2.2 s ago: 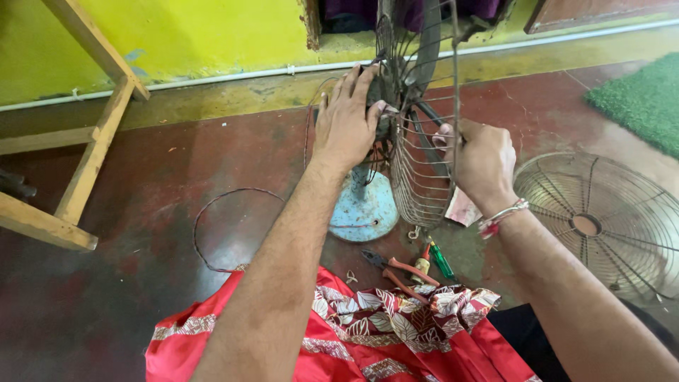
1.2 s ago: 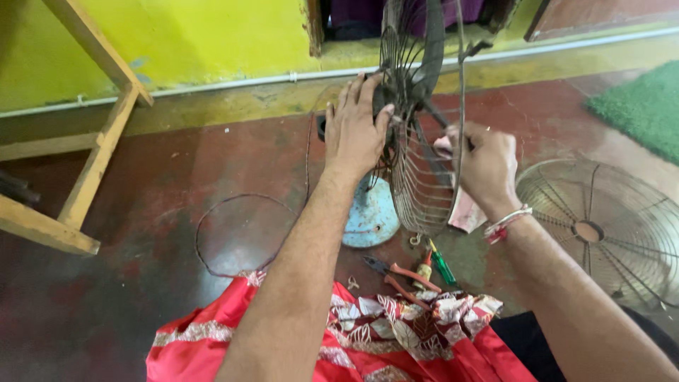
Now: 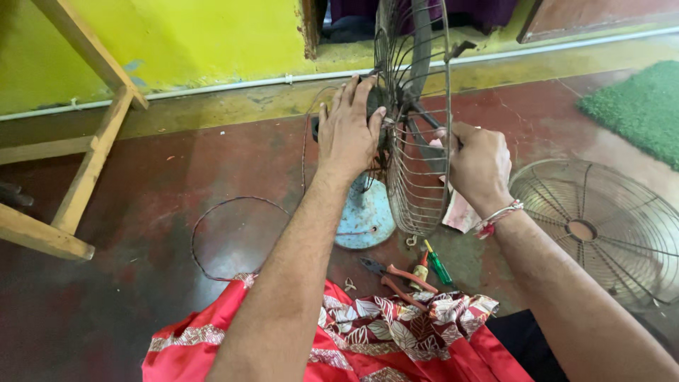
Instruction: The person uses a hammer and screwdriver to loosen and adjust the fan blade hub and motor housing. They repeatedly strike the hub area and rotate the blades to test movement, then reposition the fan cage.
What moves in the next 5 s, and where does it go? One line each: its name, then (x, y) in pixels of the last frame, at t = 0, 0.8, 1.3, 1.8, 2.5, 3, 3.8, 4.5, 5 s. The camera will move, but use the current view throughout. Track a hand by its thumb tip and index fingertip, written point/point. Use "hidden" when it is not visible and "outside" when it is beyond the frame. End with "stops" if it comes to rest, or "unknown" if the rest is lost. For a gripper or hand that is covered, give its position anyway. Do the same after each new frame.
metal hammer with dark handle: (431, 120) (431, 119) (436, 115) (432, 122) (439, 116) (428, 122) (432, 113) (452, 124) (431, 122)
right hand: (441, 128)/(440, 133) (443, 130)/(441, 129) (447, 124)/(445, 119) (446, 127)/(447, 126) (447, 127)/(446, 124) (445, 133)/(444, 134) (447, 132)/(446, 129) (464, 140)/(460, 136) (444, 132)/(448, 136)

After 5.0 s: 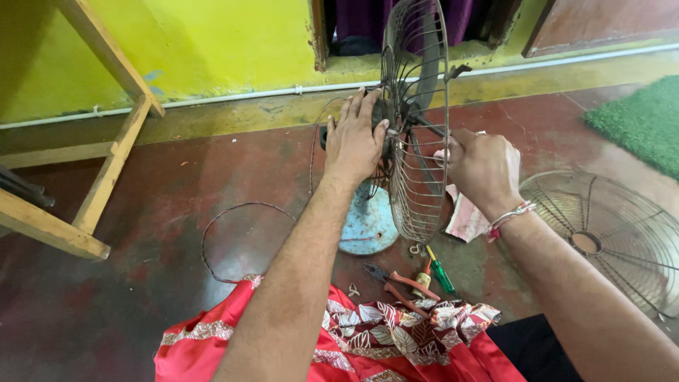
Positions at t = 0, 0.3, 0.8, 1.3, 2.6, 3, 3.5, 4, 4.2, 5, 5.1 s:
metal hammer with dark handle: (435, 129) (437, 132) (433, 131) (436, 128) (434, 129) (436, 127) (435, 132) (433, 133) (436, 131) (463, 160) (469, 172)
old table fan with blue base: (394, 134) (394, 132) (393, 134) (393, 134) (393, 136) (393, 133) (392, 137) (391, 138) (393, 137) (389, 145) (389, 148)
left hand: (385, 123)/(374, 91) (386, 121)/(376, 89) (383, 124)/(374, 91) (384, 121)/(374, 89) (385, 125)/(374, 91) (386, 125)/(375, 91) (385, 125)/(375, 91) (383, 126)/(374, 91) (386, 124)/(376, 91) (368, 150)/(358, 103) (353, 149)/(342, 108)
right hand: (448, 139)/(451, 143) (451, 143)/(451, 140) (450, 139)/(446, 141) (448, 135)/(447, 133) (447, 136)/(449, 140) (447, 140)/(447, 138) (451, 142)/(447, 135) (450, 138)/(447, 133) (448, 145)/(445, 140) (479, 178)/(474, 173) (482, 186)/(477, 181)

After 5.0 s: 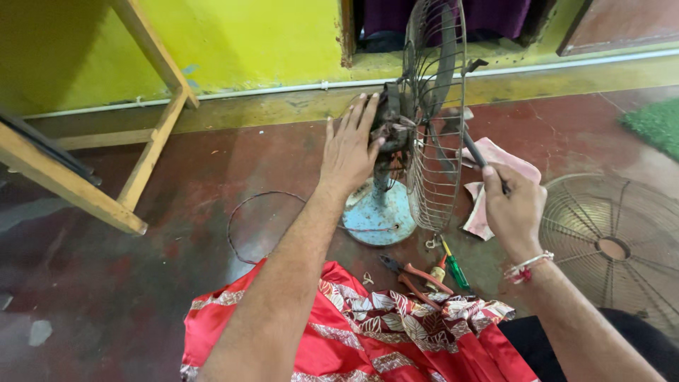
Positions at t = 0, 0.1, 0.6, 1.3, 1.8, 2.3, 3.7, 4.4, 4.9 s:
metal hammer with dark handle: (474, 152) (479, 163) (485, 186) (491, 184) (513, 179) (453, 182) (477, 126) (435, 131) (436, 129)
left hand: (382, 139)/(374, 94) (367, 138)/(359, 98) (346, 151)/(352, 107) (341, 144)/(340, 118) (358, 155)/(346, 166) (377, 145)/(364, 155) (395, 121)/(385, 85) stops
right hand: (489, 169)/(485, 165) (492, 177)/(488, 173) (495, 203)/(489, 202) (500, 202)/(492, 206) (516, 203)/(505, 199) (440, 203)/(437, 203) (488, 136)/(474, 151) (446, 143)/(449, 142) (450, 137)/(454, 137)

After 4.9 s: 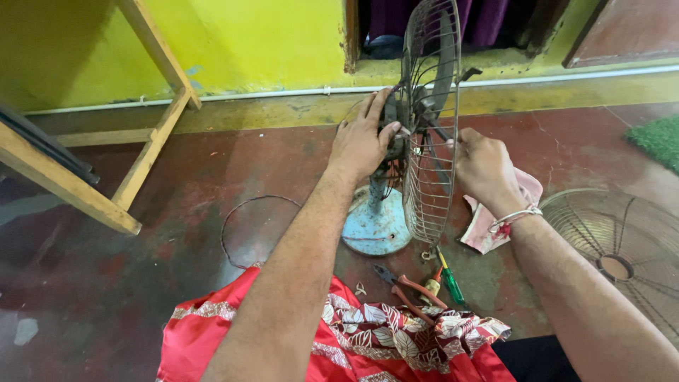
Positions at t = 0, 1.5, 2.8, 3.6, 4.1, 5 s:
metal hammer with dark handle: (441, 133) (443, 136) (443, 131) (445, 131) (450, 133) (471, 188)
right hand: (455, 141)/(460, 141) (454, 147)/(459, 145) (453, 146)/(456, 138) (454, 142)/(455, 136) (462, 143)/(463, 143) (472, 196)/(465, 200)

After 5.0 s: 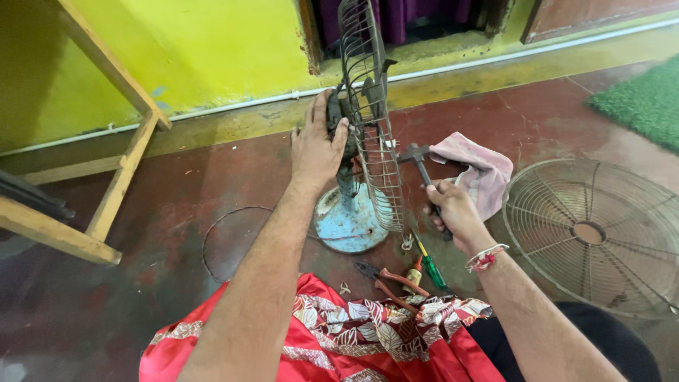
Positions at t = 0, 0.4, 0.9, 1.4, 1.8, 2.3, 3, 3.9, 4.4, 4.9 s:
metal hammer with dark handle: (426, 180) (428, 180) (427, 181) (416, 192) (418, 196) (435, 223) (440, 209) (444, 192) (459, 115) (444, 104)
green-handled screwdriver: (430, 264) (430, 264) (430, 264) (430, 264) (430, 264) (430, 264) (431, 286) (240, 150) (283, 100) (318, 112)
left hand: (346, 122)/(324, 89) (343, 122)/(322, 90) (339, 127)/(317, 92) (324, 185)/(316, 144) (316, 217)/(313, 183) (326, 248)/(319, 222) (429, 254)/(430, 247) (262, 151)/(258, 143) (301, 101)/(294, 96) (335, 117)/(325, 107)
right hand: (429, 189)/(423, 193) (432, 187)/(424, 191) (432, 185)/(424, 189) (415, 196)/(420, 206) (417, 200)/(413, 204) (432, 220)/(429, 226) (439, 211)/(431, 213) (444, 199)/(439, 207) (459, 148)/(460, 142) (444, 134)/(441, 128)

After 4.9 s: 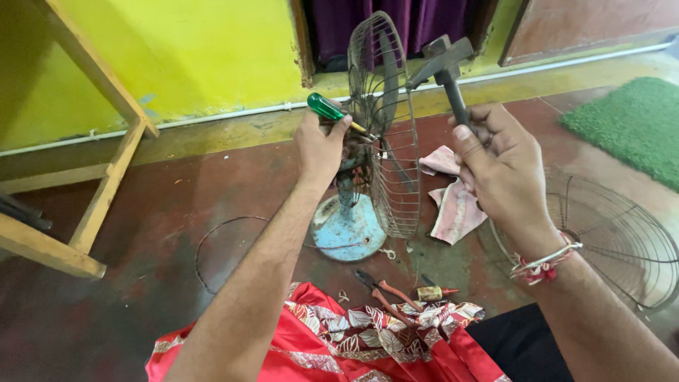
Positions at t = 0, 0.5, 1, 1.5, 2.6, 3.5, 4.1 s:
metal hammer with dark handle: (457, 104) (451, 115) (299, 163) (381, 103) (407, 95) (403, 101) (399, 111)
green-handled screwdriver: (334, 114) (325, 113) (315, 112) (350, 116) (315, 88) (328, 93) (327, 93)
left hand: (348, 119)/(339, 110) (334, 113)/(326, 112) (324, 110)/(315, 108) (361, 118)/(350, 109) (328, 90)/(319, 89) (341, 93)/(328, 88) (340, 94)/(326, 91)
right hand: (457, 129)/(454, 125) (452, 142)/(449, 136) (321, 177)/(319, 178) (390, 128)/(384, 128) (409, 117)/(406, 106) (405, 122)/(402, 112) (405, 130)/(403, 127)

